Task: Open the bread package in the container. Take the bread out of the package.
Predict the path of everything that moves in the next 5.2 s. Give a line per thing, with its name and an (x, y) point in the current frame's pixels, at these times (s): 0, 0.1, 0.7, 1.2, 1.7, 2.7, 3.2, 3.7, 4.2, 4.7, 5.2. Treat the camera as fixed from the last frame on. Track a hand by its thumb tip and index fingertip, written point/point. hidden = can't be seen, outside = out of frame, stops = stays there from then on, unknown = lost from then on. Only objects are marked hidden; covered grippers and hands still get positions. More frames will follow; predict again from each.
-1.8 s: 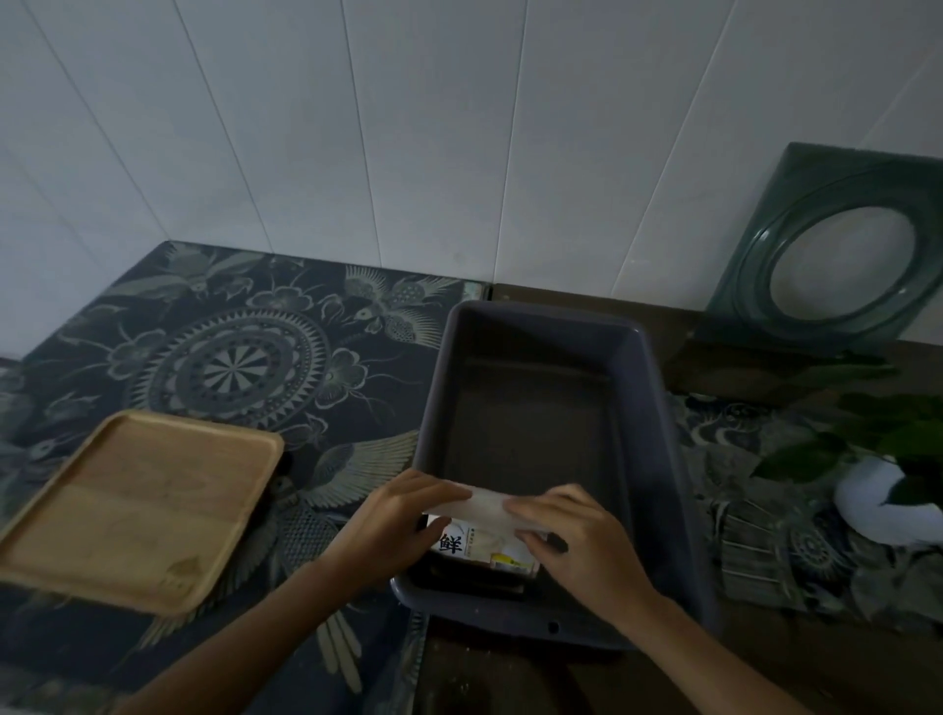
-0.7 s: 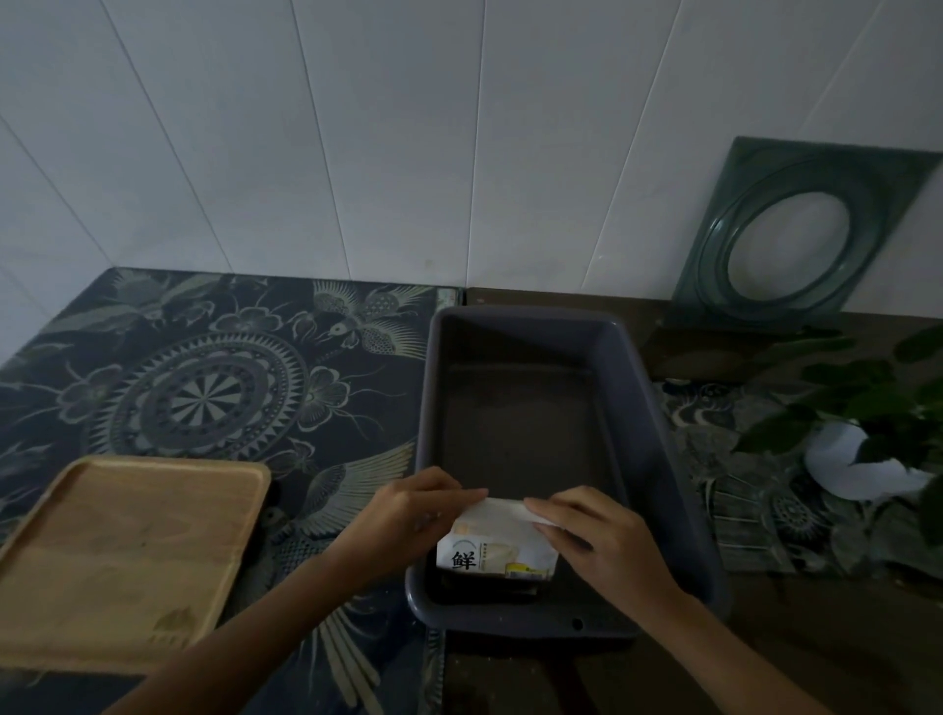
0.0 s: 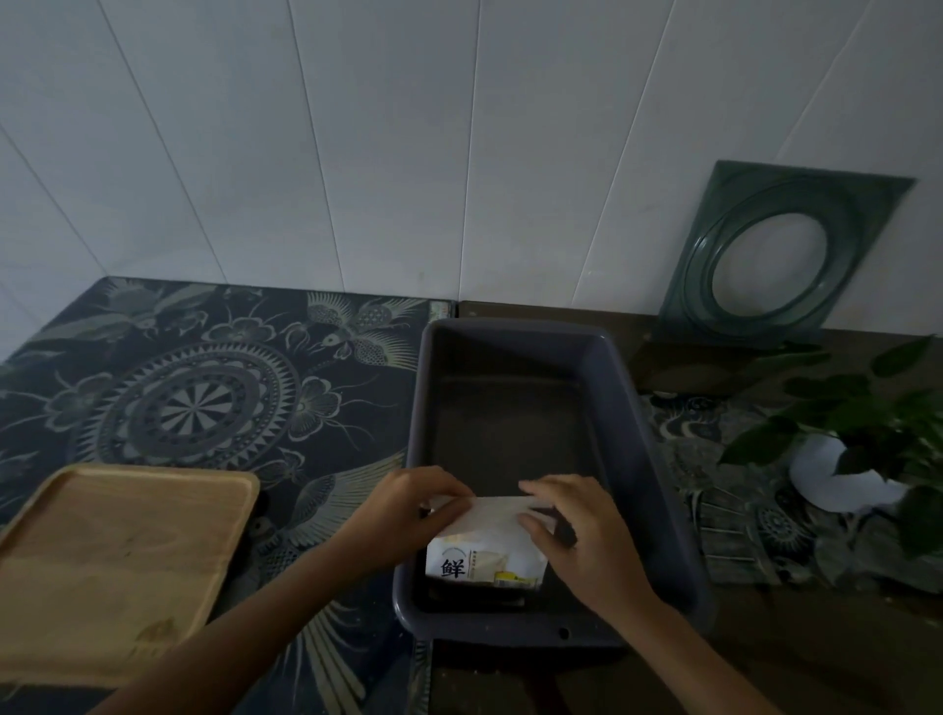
left hand: (466, 500)/(475, 498) (467, 493)/(474, 490) (477, 475)/(486, 474) (470, 460)/(483, 456) (474, 485)/(486, 478) (481, 464)/(485, 455) (484, 469)/(488, 461) (481, 477)/(487, 467) (479, 482)/(486, 474) (476, 470)/(488, 463) (482, 470)/(491, 463)
right hand: (524, 518)/(523, 488) (520, 523)/(515, 490) (493, 545)/(488, 533) (497, 609)/(490, 599) (486, 563)/(481, 566) (465, 554)/(469, 489) unknown

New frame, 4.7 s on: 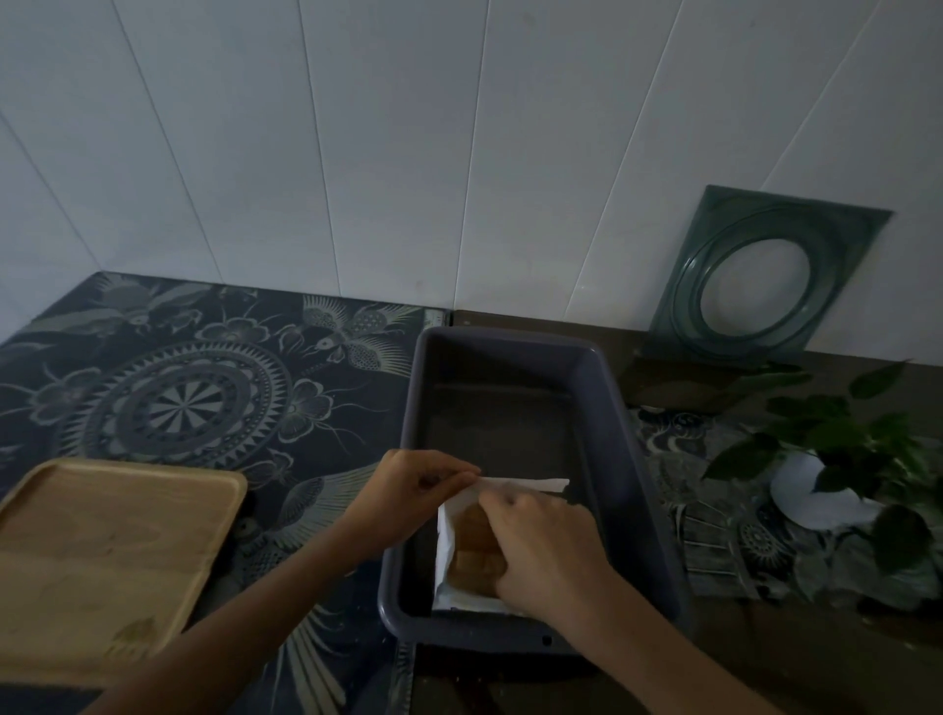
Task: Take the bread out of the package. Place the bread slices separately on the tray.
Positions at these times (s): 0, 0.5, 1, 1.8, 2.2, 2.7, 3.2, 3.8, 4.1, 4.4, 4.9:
white paper bread bag: (483, 551) (474, 567) (491, 575) (495, 547) stops
brown bread slice: hidden (484, 567) (528, 544) (543, 464) (502, 440) (385, 447) (206, 469) (103, 568) (105, 598) (100, 599) (116, 596)
left hand: (467, 474)/(478, 469) (473, 475)/(481, 469) (470, 445)/(490, 474) (486, 479)/(479, 394) (447, 449)/(441, 380) (336, 441)/(344, 411) (157, 450)/(187, 430) (69, 541)/(89, 528) (76, 577)/(100, 562) (65, 574)/(104, 569) (80, 583)/(91, 548)
right hand: (485, 559)/(479, 497) (492, 553)/(482, 494) (536, 537)/(522, 454) (561, 454)/(549, 378) (536, 425)/(518, 366) (418, 422)/(410, 403) (231, 443)/(247, 443) (142, 550)/(146, 554) (140, 581)/(147, 579) (141, 577)/(142, 570) (151, 583)/(166, 576)

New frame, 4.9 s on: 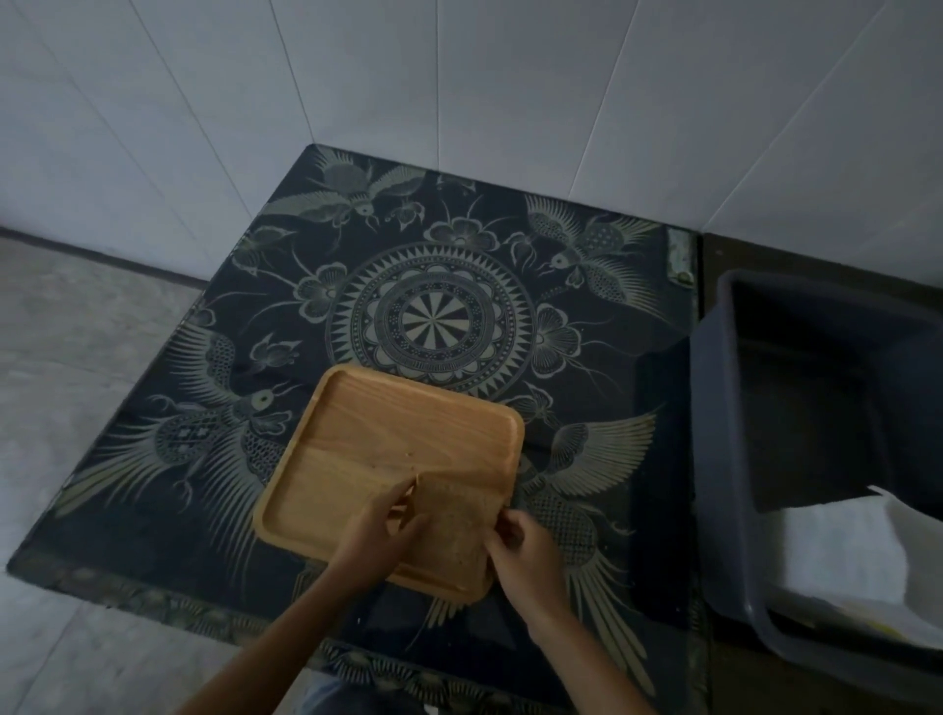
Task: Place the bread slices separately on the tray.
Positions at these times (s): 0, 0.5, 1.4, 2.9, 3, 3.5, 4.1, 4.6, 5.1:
brown bread slice: (452, 528) (437, 524) (323, 481) (323, 498) stops
left hand: (426, 513)/(415, 473) (410, 515)/(408, 473) (288, 466)/(296, 441) (280, 485)/(296, 475) (280, 486)/(296, 475) (276, 492)/(277, 501) (380, 486)/(381, 446) (412, 529)/(407, 503) (409, 529)/(411, 509)
right hand: (482, 523)/(486, 514) (471, 528)/(476, 516) (357, 470)/(371, 460) (356, 495)/(376, 479) (355, 495)/(374, 480) (352, 493)/(373, 475) (423, 502)/(474, 464) (469, 533)/(493, 520) (468, 537)/(480, 529)

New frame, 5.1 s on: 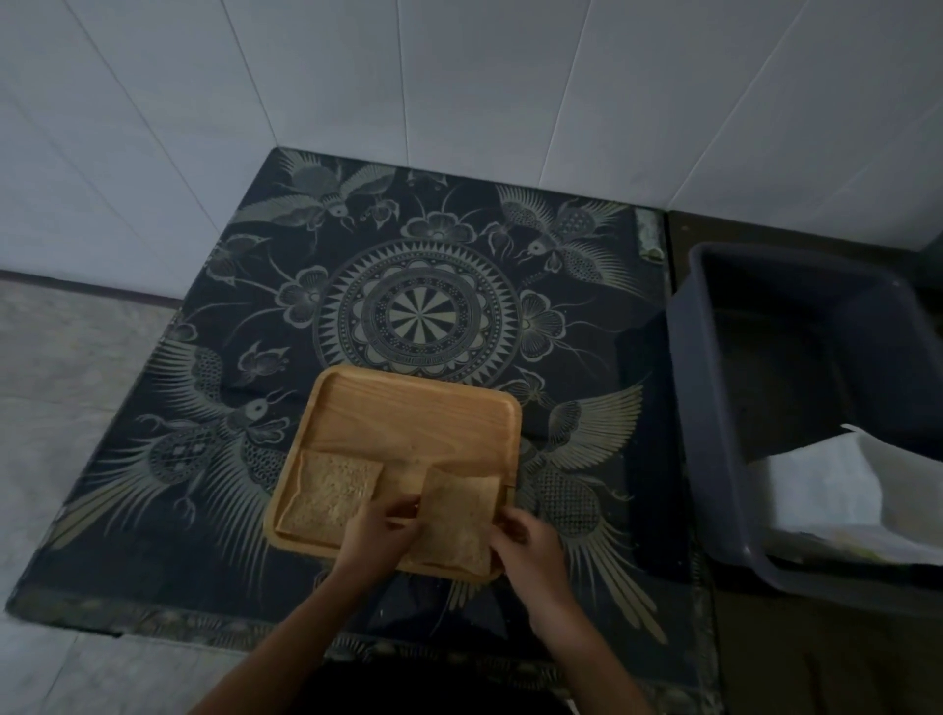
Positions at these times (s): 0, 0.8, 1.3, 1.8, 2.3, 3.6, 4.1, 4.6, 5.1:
brown bread slice: (454, 520) (444, 505) (385, 438) (359, 411) stops
left hand: (423, 518)/(421, 499) (406, 499)/(409, 482) (351, 435)/(352, 421) (328, 403)/(329, 392) (321, 401)/(324, 389) (333, 402)/(326, 389) (388, 452)/(390, 428) (422, 514)/(422, 496) (416, 522)/(421, 507)
right hand: (481, 518)/(490, 510) (478, 498)/(484, 487) (419, 445)/(429, 436) (390, 415)/(399, 407) (383, 418)/(399, 406) (374, 424)/(394, 395) (463, 443)/(477, 420) (488, 506)/(496, 503) (482, 518)/(491, 505)

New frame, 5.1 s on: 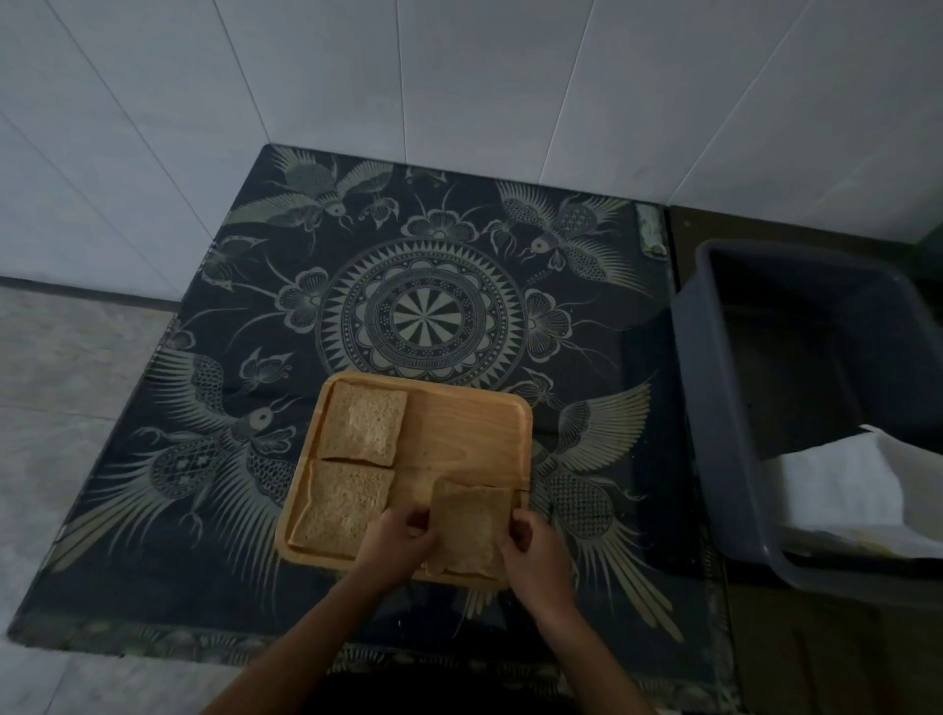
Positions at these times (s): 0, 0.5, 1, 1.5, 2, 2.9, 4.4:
brown bread slice: (470, 528) (468, 524) (479, 489) (484, 438) stops
left hand: (433, 531)/(436, 515) (440, 523)/(440, 505) (446, 487)/(448, 473) (454, 437)/(451, 428) (448, 434)/(451, 421) (438, 451)/(438, 435) (439, 503)/(436, 479)
right hand: (499, 525)/(507, 510) (497, 525)/(502, 509) (503, 493)/(522, 478) (509, 443)/(520, 431) (509, 447)/(517, 431) (512, 456)/(522, 436) (513, 510)/(513, 486)

